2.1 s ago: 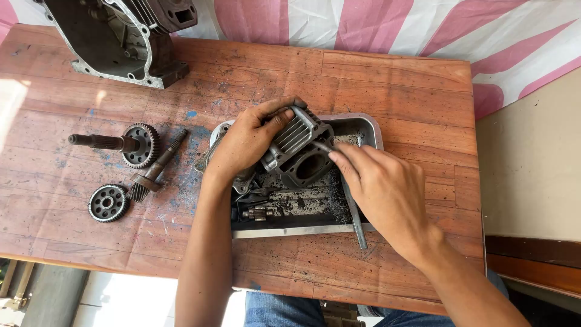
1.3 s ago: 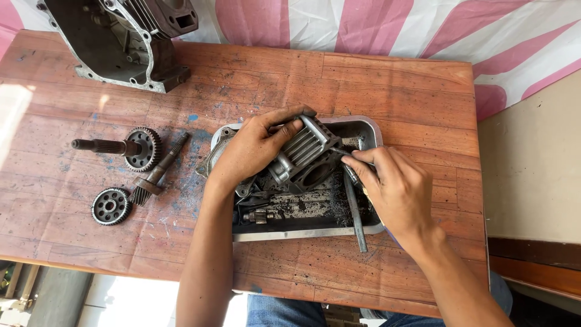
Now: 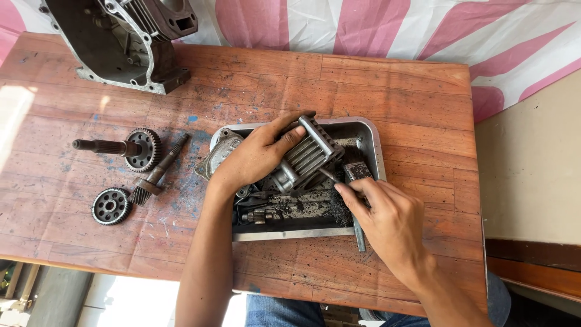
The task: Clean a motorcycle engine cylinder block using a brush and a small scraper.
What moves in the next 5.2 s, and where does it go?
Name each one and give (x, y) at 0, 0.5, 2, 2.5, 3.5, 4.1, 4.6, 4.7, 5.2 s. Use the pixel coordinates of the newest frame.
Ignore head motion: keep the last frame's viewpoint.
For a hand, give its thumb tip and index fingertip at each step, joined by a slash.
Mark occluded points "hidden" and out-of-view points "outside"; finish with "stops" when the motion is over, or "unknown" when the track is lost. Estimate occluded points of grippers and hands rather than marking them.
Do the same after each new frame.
small thin metal scraper: (336, 181) (348, 179) (330, 187) (337, 179) (327, 184) (310, 190) (315, 190) (311, 194) (337, 179)
left hand: (304, 133)/(310, 115) (317, 151)/(310, 103) (316, 134)/(319, 129) (314, 133)/(313, 128) (314, 132)/(317, 128) (312, 130)/(317, 127) (314, 128)/(318, 125) (312, 127)/(316, 123) (311, 118)/(315, 120)
right hand: (347, 190)/(352, 194) (352, 185)/(358, 184) (342, 200)/(335, 188) (348, 192)/(347, 177) (328, 188)/(328, 185) (320, 195)/(319, 192) (321, 196)/(323, 194) (314, 202)/(318, 201) (336, 185)/(341, 182)

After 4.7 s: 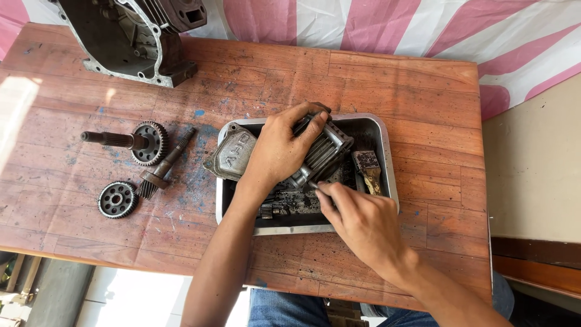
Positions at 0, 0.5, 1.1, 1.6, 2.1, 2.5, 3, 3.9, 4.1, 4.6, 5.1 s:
finned metal engine cylinder block: (319, 151) (319, 149) (318, 152) (308, 142) (310, 139) (309, 142) (308, 152) (315, 157) stops
small thin metal scraper: (319, 188) (345, 174) (352, 166) (350, 182) (343, 185) (359, 179) (364, 172) (356, 168) (353, 165) (350, 166) (349, 173)
left hand: (324, 120)/(327, 117) (323, 111)/(325, 113) (318, 116)/(323, 114) (296, 101)/(304, 102) (312, 113)/(301, 101) (315, 114)/(307, 105) (309, 117)/(292, 122) (325, 129)/(328, 118) (323, 130)/(320, 127) stops
right hand: (322, 196)/(326, 195) (344, 179)/(349, 176) (356, 171)/(358, 169) (350, 182)/(354, 184) (345, 187)/(349, 185) (359, 180)/(364, 181) (364, 177)/(372, 174) (360, 171)/(365, 170) (362, 173)/(365, 175) (358, 173)/(360, 174) (361, 177)/(358, 178)

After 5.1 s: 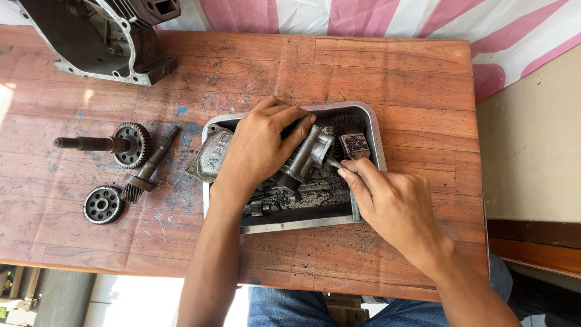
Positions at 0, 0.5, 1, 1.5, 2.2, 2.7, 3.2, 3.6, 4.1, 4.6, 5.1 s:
right hand: (349, 170)/(347, 172) (354, 166)/(352, 161) (350, 171)/(346, 165) (357, 168)/(354, 166) (349, 170)/(346, 169) (347, 172)/(345, 162) (345, 168)/(344, 154) (353, 166)/(349, 161) (351, 174)/(351, 175) (350, 173)/(351, 176) (344, 178)/(342, 180)

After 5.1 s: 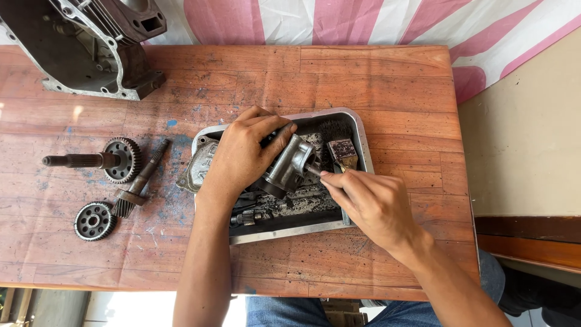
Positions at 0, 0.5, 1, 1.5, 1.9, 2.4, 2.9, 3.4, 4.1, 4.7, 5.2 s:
small thin metal scraper: (319, 173) (327, 169) (332, 173) (330, 173) (330, 177) (330, 175) (334, 179) (340, 175) (332, 173) stops
right hand: (331, 182)/(329, 184) (335, 175)/(334, 175) (335, 176)/(335, 172) (333, 177)/(337, 178) (333, 179)/(333, 177) (330, 178)/(332, 176) (335, 179)/(338, 173) (338, 176)/(338, 168) (335, 174)/(344, 184) (336, 175)/(342, 180) (337, 179)/(346, 176)

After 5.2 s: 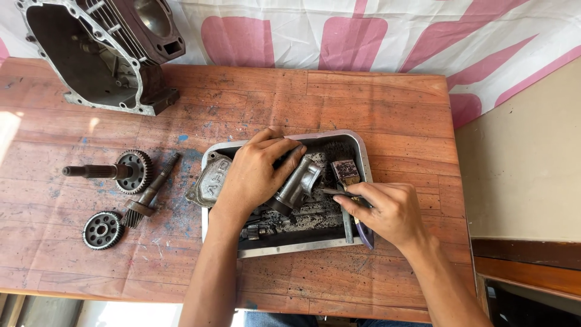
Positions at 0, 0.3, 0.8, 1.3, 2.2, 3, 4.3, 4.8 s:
right hand: (343, 199)/(351, 196) (342, 192)/(351, 197) (341, 187)/(344, 191) (336, 193)/(342, 195) (340, 196)/(342, 201) (335, 199)/(337, 201) (342, 197)/(343, 200) (339, 201)/(342, 206)

